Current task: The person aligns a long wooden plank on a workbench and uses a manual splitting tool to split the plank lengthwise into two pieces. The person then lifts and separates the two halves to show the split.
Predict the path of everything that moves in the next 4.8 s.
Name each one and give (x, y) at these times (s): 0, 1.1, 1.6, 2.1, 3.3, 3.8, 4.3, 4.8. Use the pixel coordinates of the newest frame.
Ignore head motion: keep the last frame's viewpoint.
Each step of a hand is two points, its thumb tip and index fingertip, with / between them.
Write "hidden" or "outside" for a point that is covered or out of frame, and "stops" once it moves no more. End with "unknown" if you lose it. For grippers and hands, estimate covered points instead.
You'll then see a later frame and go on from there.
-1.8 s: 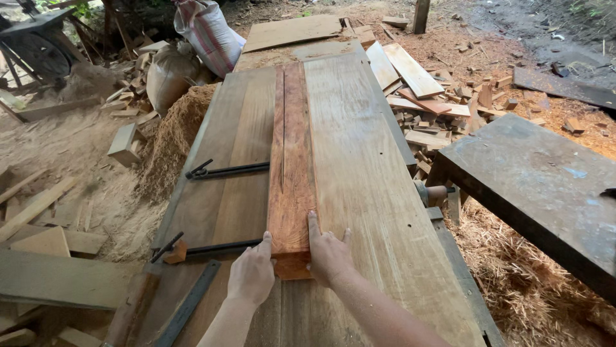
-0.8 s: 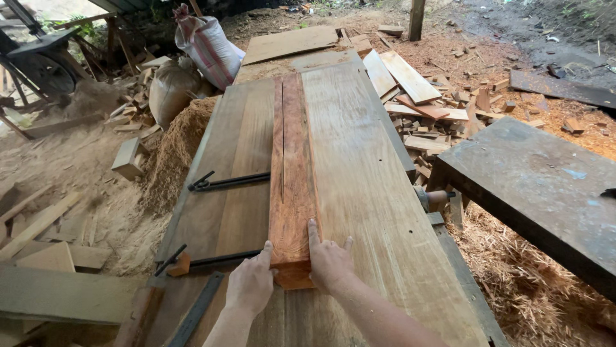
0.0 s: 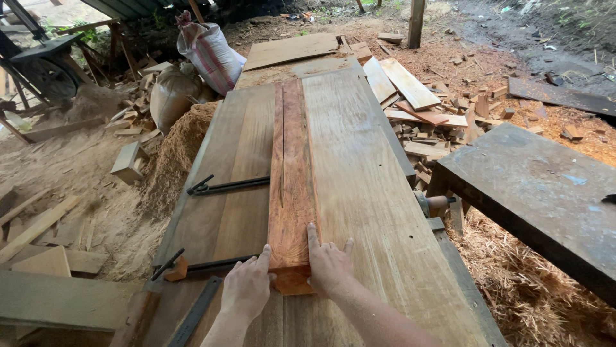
thick reddish wooden plank: (293, 173) (292, 167) (291, 154) stops
left hand: (271, 271)/(264, 245) (269, 268)/(265, 242) (268, 269)/(264, 244) (266, 263)/(266, 239) (266, 260)/(266, 234) stops
right hand: (314, 281)/(317, 223) (312, 272)/(314, 218) (316, 266)/(316, 219) (322, 253)/(314, 216) (318, 260)/(315, 211) (320, 255)/(316, 213) (314, 259)/(314, 213) (311, 261)/(314, 209)

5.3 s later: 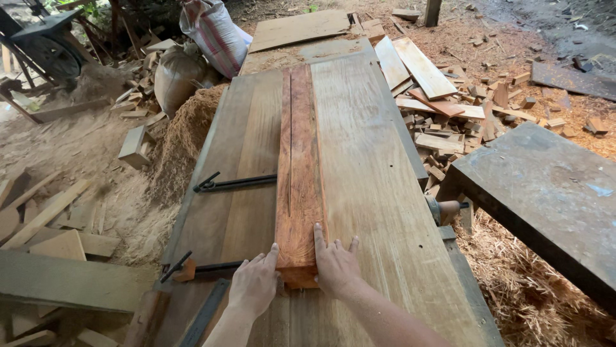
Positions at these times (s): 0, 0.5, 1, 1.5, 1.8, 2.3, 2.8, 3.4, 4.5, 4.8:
thick reddish wooden plank: (299, 165) (300, 164) (301, 164) (300, 160) (300, 160) (301, 159) (303, 157) (300, 155) (302, 151) (305, 148)
left hand: (275, 271)/(272, 244) (275, 269)/(274, 242) (276, 267)/(274, 241) (276, 266)/(274, 240) (272, 264)/(273, 239) (277, 262)/(275, 236) (279, 259)/(275, 233) (278, 257)/(276, 231) (277, 250)/(277, 224) (278, 243)/(278, 218)
right hand: (320, 277)/(323, 224) (318, 275)/(323, 221) (320, 275)/(324, 220) (322, 272)/(323, 219) (320, 270)/(322, 218) (319, 268)/(324, 215) (320, 266)/(325, 212) (319, 262)/(324, 213) (318, 251)/(320, 208) (318, 246)/(321, 203)

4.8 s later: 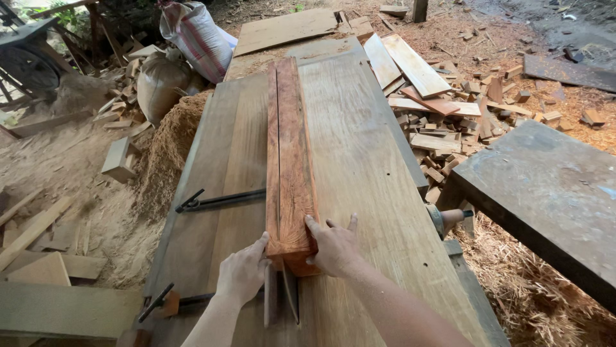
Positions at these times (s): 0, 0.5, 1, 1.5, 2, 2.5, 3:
thick reddish wooden plank: (290, 155) (292, 145) (294, 125) (295, 109) (300, 82) (312, 68) (313, 63)
narrow reddish wooden board: hidden hidden (275, 117) (276, 92) (278, 76) stops
left hand: (266, 261)/(265, 233) (266, 245)/(265, 220) (264, 214)/(267, 193) (266, 173)/(267, 156) (264, 143)/(267, 129) (261, 134)/(256, 122) (274, 125)/(262, 126)
right hand: (309, 262)/(310, 215) (308, 245)/(309, 201) (309, 229)/(308, 187) (311, 211)/(304, 174) (320, 160)/(314, 130) (346, 128)/(340, 102) (326, 127)/(344, 103)

